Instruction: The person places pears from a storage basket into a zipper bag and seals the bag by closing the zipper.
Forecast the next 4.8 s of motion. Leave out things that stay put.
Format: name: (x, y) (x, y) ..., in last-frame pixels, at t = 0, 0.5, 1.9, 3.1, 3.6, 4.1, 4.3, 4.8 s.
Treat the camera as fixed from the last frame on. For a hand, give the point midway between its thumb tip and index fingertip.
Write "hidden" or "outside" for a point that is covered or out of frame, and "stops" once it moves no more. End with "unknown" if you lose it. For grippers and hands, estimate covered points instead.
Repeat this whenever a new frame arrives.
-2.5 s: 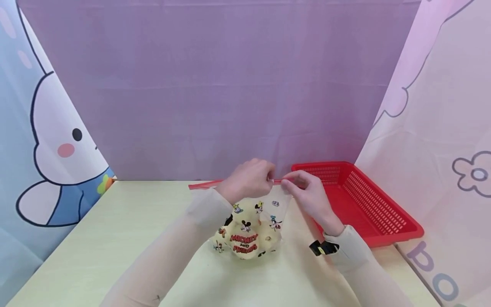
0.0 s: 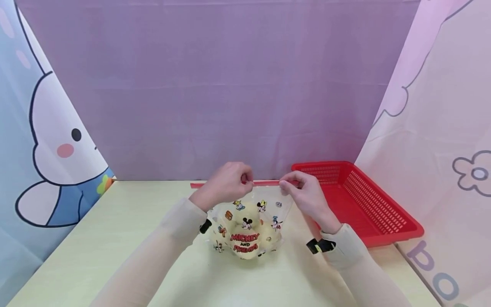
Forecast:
left hand: (249, 185) (243, 186) (221, 186) (212, 186) (209, 185) (204, 185) (203, 186) (200, 184)

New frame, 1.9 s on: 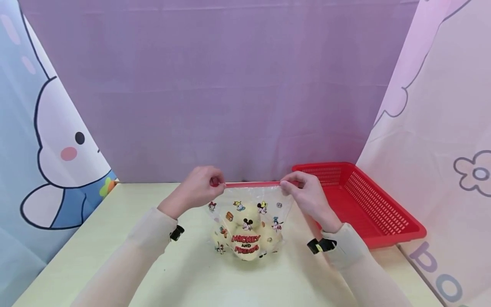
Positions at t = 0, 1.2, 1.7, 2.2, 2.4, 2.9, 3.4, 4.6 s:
left hand: (222, 187) (213, 188) (210, 186) (205, 187) (204, 187) (201, 185) (207, 177) unknown

